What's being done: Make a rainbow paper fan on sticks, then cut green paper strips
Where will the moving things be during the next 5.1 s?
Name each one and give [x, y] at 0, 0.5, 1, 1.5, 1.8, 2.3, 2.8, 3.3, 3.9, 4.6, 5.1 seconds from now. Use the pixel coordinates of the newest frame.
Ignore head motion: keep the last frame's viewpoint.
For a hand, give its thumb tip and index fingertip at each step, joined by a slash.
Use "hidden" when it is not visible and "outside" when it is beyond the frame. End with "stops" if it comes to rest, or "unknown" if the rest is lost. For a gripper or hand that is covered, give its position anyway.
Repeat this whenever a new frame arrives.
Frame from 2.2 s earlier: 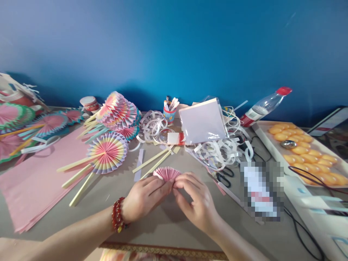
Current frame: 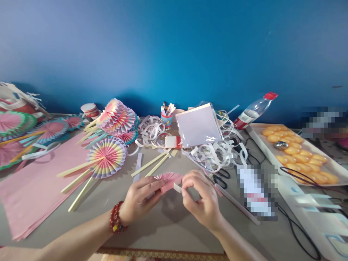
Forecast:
pink rainbow pleated paper fan: [168, 181] [161, 165] [168, 168] [165, 173] [165, 181] [161, 183] [155, 187] [152, 195] [148, 178] [149, 180] [153, 184]
pale yellow handle stick: [158, 166] [158, 166] [158, 166] [158, 166] [158, 166] [158, 166] [158, 166] [158, 166] [155, 178] [169, 182] [185, 194]
pale yellow handle stick: [148, 165] [148, 165] [148, 165] [148, 165] [148, 165] [148, 165] [148, 165] [148, 165] [153, 175] [147, 185] [147, 185]
small white tape backing strip: [177, 188] [184, 165] hidden hidden hidden hidden hidden hidden hidden hidden hidden
left hand: [162, 190]/[168, 182] [150, 173]/[155, 167] [154, 176]/[161, 167] [152, 185]/[160, 175] [151, 199]/[161, 187] [141, 203]/[149, 169] [155, 198]/[158, 177] [150, 183]/[156, 179] [141, 172]/[145, 166] [141, 173]/[147, 167] [144, 176]/[154, 166]
right hand: [186, 189]/[187, 194] [200, 165]/[201, 169] [180, 189]/[176, 162] [184, 176]/[178, 159] [180, 181]/[172, 163] [175, 181]/[170, 164] [161, 192]/[162, 176] [160, 180]/[160, 174] [166, 162]/[165, 161] [171, 162]/[169, 154] [178, 171]/[176, 169]

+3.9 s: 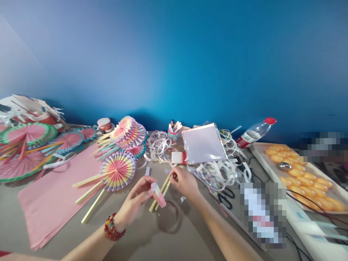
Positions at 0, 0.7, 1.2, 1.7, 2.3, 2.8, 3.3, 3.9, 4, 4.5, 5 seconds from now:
pink rainbow pleated paper fan: [158, 195] [159, 197] [164, 202] [175, 192] [164, 190] [165, 185] [166, 187] [167, 190] [166, 190] [167, 189] [168, 187]
pale yellow handle stick: [163, 194] [178, 201] [193, 215] [195, 210] [186, 205] [185, 202] [182, 192] [180, 191] [179, 191] [178, 192] [174, 198]
pale yellow handle stick: [161, 191] [156, 200] stops
left hand: [152, 189]/[155, 182] [153, 190]/[157, 184] [157, 194]/[165, 185] [168, 183]/[176, 175] [158, 185]/[163, 176] [158, 182]/[162, 174] [159, 182]/[163, 175] [160, 183]/[164, 177] stops
right hand: [173, 178]/[172, 177] [180, 181]/[177, 172] [187, 191]/[184, 187] [186, 190]/[186, 185] [182, 189]/[180, 181] [180, 192]/[181, 193] [182, 191]/[183, 194] [183, 191]/[182, 192] [182, 191]/[182, 192] [181, 192]/[181, 194] [179, 201]/[178, 205]

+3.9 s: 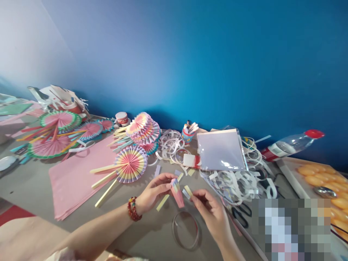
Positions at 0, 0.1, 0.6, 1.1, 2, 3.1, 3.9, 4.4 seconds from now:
pale yellow handle stick: [192, 198] [192, 198] [191, 198] [185, 205] [190, 200] [187, 200] [200, 215] [200, 215]
right hand: [194, 197]/[192, 198] [194, 197]/[192, 198] [192, 198]/[191, 200] [190, 207]/[188, 212] [192, 197]/[191, 202] [189, 196]/[188, 202] [195, 196]/[195, 199] [195, 197]/[194, 200]

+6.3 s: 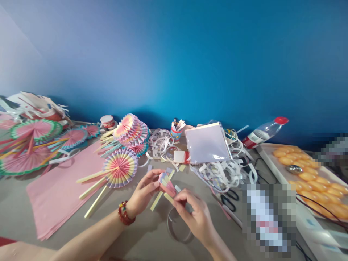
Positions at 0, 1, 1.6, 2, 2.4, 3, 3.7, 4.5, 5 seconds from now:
pale yellow handle stick: [173, 202] [173, 201] [171, 203] [170, 202] [176, 200] [181, 199] [181, 216] [177, 211] [177, 211]
left hand: [159, 182]/[164, 172] [160, 181]/[164, 174] [158, 180]/[162, 172] [158, 180]/[162, 172] [160, 185]/[164, 174] [168, 204]/[173, 182] stops
right hand: [175, 201]/[177, 206] [176, 201]/[177, 206] [175, 202]/[175, 208] [175, 202]/[175, 208] [180, 200]/[179, 203] [182, 198]/[180, 202] [180, 194]/[180, 200] [178, 193]/[178, 198] [178, 192]/[179, 197]

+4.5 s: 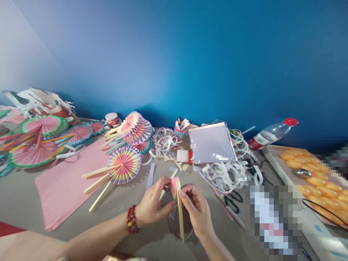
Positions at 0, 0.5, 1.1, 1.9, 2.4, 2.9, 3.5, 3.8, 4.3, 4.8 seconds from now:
pale yellow handle stick: [180, 210] [180, 210] [180, 211] [180, 211] [185, 208] [196, 219] [186, 216] [184, 215] stops
right hand: [181, 192]/[181, 197] [182, 191]/[182, 196] [181, 190]/[181, 196] [181, 191]/[181, 197] [187, 191]/[186, 196] [187, 193]/[190, 200] [184, 194]/[184, 189] stops

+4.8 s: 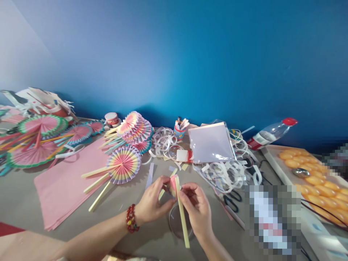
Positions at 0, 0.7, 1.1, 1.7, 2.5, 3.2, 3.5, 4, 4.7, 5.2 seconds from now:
pink rainbow pleated paper fan: [173, 186] [174, 186] [174, 186] [174, 186] [174, 188] [178, 194] [177, 194] [180, 193] [177, 195] [177, 191]
pale yellow handle stick: [182, 212] [180, 209] [179, 210] [178, 210] [174, 213] [169, 225] [163, 225] [166, 217] [166, 213] [174, 211]
left hand: [172, 199]/[173, 182] [172, 200]/[173, 183] [171, 200]/[173, 183] [170, 200]/[173, 184] [173, 198]/[174, 188] [175, 202]/[177, 196] [175, 201]/[175, 199] [178, 207]/[178, 193] [171, 199]/[178, 201] [173, 199]/[175, 186]
right hand: [181, 192]/[183, 190] [180, 191]/[182, 190] [180, 191]/[182, 191] [179, 191]/[181, 190] [178, 193]/[179, 190] [179, 194]/[180, 197] [180, 193]/[180, 198] [185, 191]/[184, 195] [181, 200]/[177, 193] [182, 196]/[179, 192]

